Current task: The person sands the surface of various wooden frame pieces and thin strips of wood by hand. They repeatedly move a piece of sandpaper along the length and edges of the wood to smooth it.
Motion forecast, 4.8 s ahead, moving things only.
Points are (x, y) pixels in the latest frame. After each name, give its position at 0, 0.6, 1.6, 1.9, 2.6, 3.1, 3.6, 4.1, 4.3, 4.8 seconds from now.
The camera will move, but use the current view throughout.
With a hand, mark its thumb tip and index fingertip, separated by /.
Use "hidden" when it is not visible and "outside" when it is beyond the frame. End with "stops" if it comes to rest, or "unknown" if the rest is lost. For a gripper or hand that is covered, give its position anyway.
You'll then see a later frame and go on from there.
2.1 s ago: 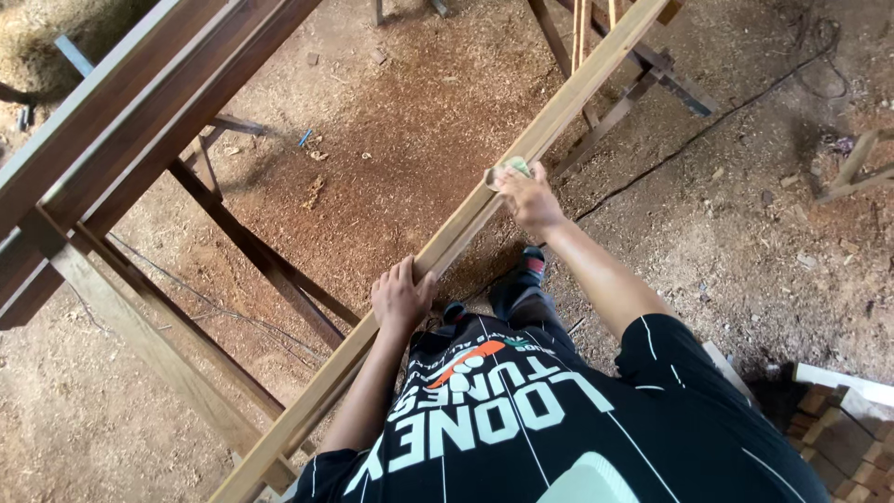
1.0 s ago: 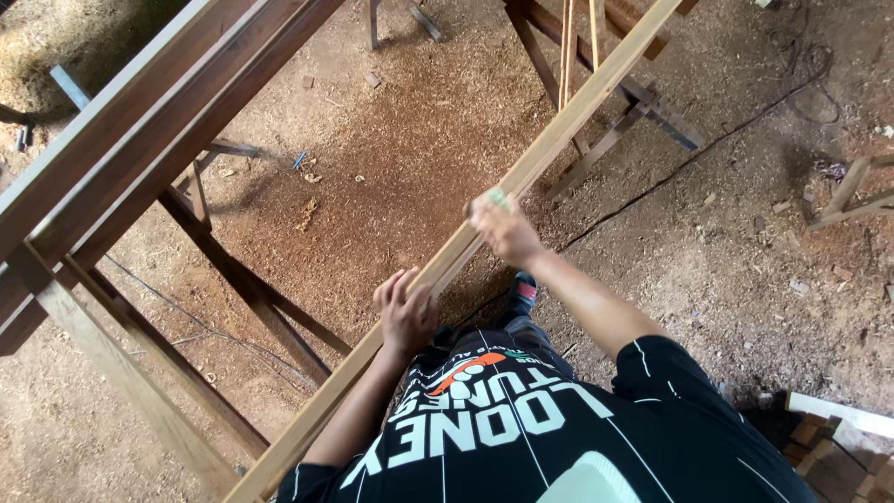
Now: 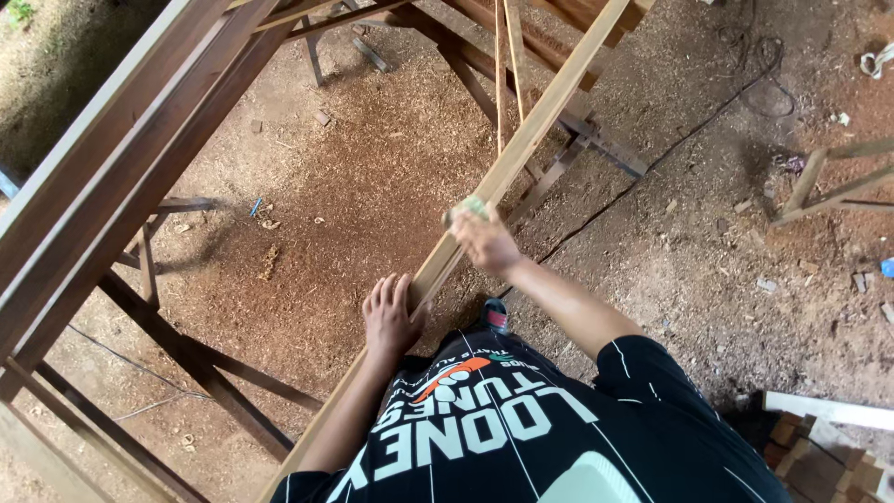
pale green sandpaper pad: (467, 212) (478, 206) (466, 218) (497, 175) (496, 178) (545, 125) (570, 85) (625, 31) (566, 82) (590, 41)
left hand: (426, 307)/(402, 278) (431, 307)/(402, 277) (430, 302)/(405, 277) (427, 303)/(403, 278) (447, 276)/(426, 248) (510, 203)/(487, 173) (516, 200)/(501, 172) (518, 192)/(506, 165) (518, 189)/(506, 162) (515, 198)/(496, 164)
right hand: (462, 224)/(461, 230) (479, 219)/(475, 222) (462, 232)/(465, 241) (486, 191)/(483, 201) (495, 188)/(489, 196) (542, 131)/(549, 151) (557, 100)/(568, 122) (626, 23)/(608, 53) (566, 95)/(569, 116) (581, 55)/(579, 72)

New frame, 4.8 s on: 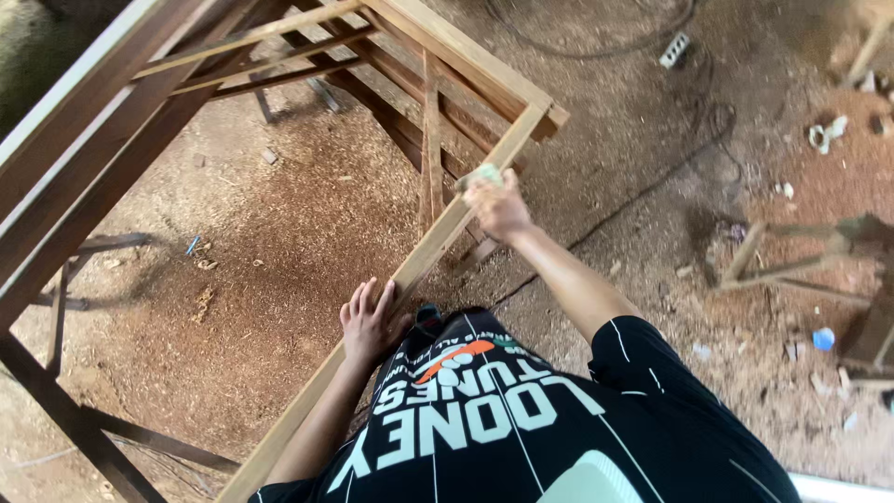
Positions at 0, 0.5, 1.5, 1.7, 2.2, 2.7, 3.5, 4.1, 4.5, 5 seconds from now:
pale green sandpaper pad: (481, 179) (487, 175) (553, 102) (535, 132) (558, 98) (554, 112) (543, 92) (527, 80) (511, 64) (512, 68)
left hand: (407, 320)/(389, 285) (449, 262)/(436, 223) (471, 180)/(452, 168) (472, 179)/(452, 176) (480, 171)/(458, 176) (481, 174)/(466, 191) (483, 174)/(468, 190) (479, 168)/(464, 185) (469, 161)/(454, 184) (466, 166)/(455, 183)
right hand: (469, 195)/(472, 204) (478, 193)/(474, 188) (548, 109)/(548, 125) (534, 136)/(532, 152) (552, 103)/(550, 119) (545, 127)/(541, 127) (535, 101)/(531, 104) (517, 92)/(514, 92) (509, 79)/(500, 80) (516, 85)/(507, 81)

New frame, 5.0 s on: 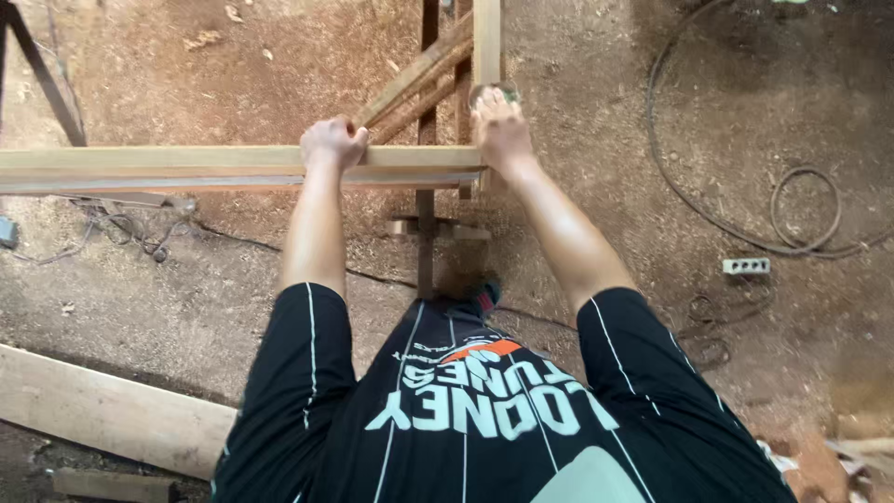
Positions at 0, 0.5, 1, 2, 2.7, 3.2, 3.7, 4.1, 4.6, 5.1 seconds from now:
pale green sandpaper pad: (493, 98) (494, 105) (498, 111) (484, 53) (484, 31) outside outside outside outside outside
left hand: (363, 130)/(349, 136) (391, 124)/(380, 136) (389, 133)/(384, 151) (392, 131)/(387, 147) (392, 133)/(383, 139) (502, 104)/(474, 72) (508, 103)/(482, 66) stops
right hand: (478, 115)/(482, 105) (477, 116)/(480, 115) (478, 128)/(483, 115) (473, 73)/(470, 60) (480, 43)/(474, 37) (485, 5)/(480, 2) outside outside outside outside

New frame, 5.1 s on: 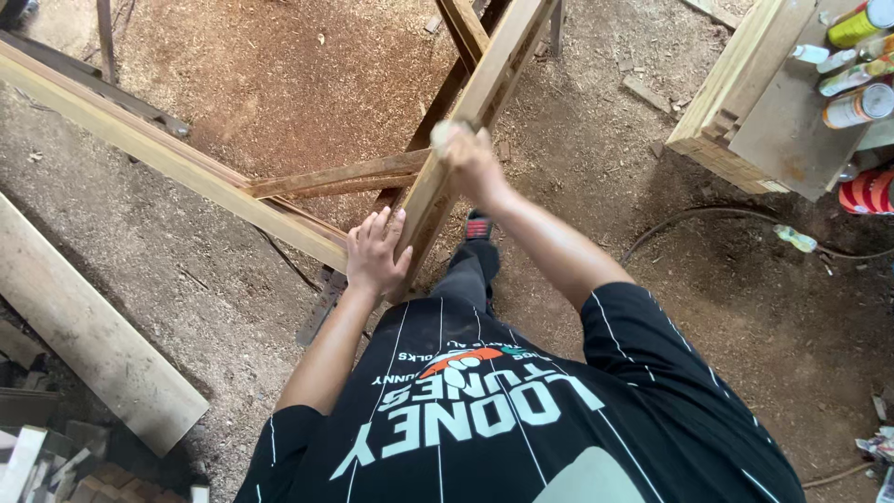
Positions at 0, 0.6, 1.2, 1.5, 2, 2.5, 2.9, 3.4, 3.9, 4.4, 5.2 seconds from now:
pale green sandpaper pad: (451, 136) (460, 92) (491, 46) (475, 100) (479, 79) (486, 60) (498, 40) (512, 6) outside outside outside
left hand: (407, 249)/(399, 211) (411, 246)/(404, 205) (409, 246)/(403, 205) (410, 249)/(404, 207) (410, 246)/(404, 205) (410, 241)/(405, 201) (411, 241)/(405, 202) (411, 233)/(405, 198) (409, 233)/(404, 208) (407, 235)/(403, 205) (515, 65)/(493, 23)
right hand: (457, 143)/(449, 145) (460, 107)/(455, 101) (483, 64)/(479, 58) (469, 119)/(470, 114) (475, 80)/(471, 84) (482, 70)/(473, 62) (494, 41)/(488, 38) (506, 19)/(503, 16) outside outside outside

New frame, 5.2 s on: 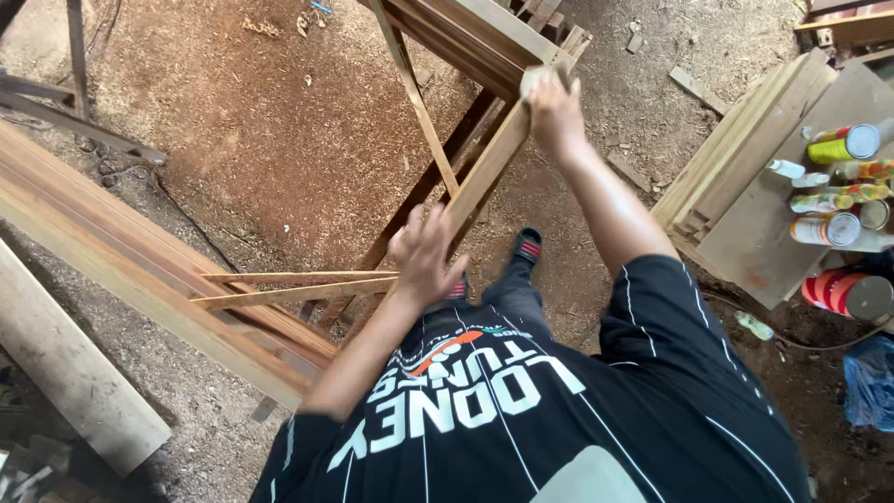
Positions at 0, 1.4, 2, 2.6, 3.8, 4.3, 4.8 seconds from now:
pale green sandpaper pad: (543, 81) (548, 86) (555, 46) (558, 45) hidden hidden hidden
left hand: (464, 256)/(444, 217) (492, 208)/(476, 167) (488, 204)/(475, 162) (495, 209)/(492, 175) (519, 144)/(506, 121) (508, 107)/(495, 97) (507, 103)/(490, 97)
right hand: (531, 94)/(535, 95) (552, 96)/(539, 94) (546, 62)/(545, 59) (554, 65)/(548, 63) (557, 30)/(556, 35) (521, 26)/(517, 32) unknown

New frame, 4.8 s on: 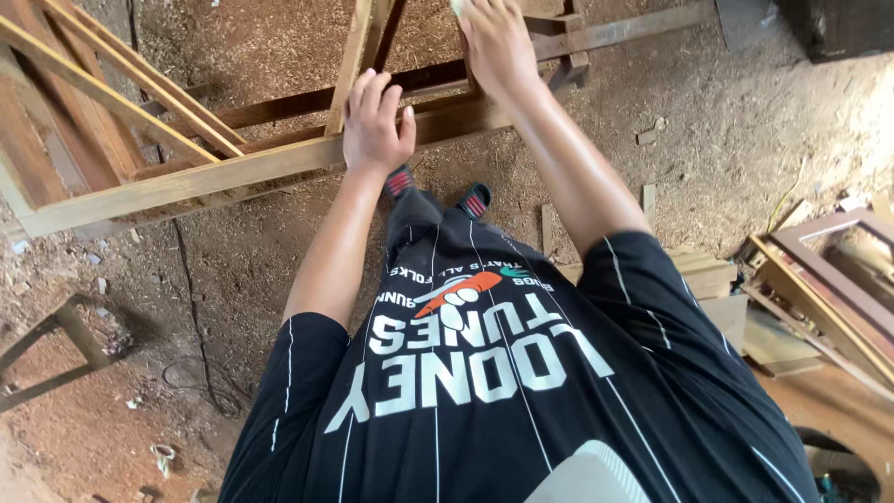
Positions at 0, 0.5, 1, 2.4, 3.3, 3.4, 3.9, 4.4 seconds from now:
left hand: (408, 110)/(398, 89) (405, 107)/(394, 88) (403, 98)/(397, 91) (395, 89)/(387, 77) (388, 92)/(378, 83) stops

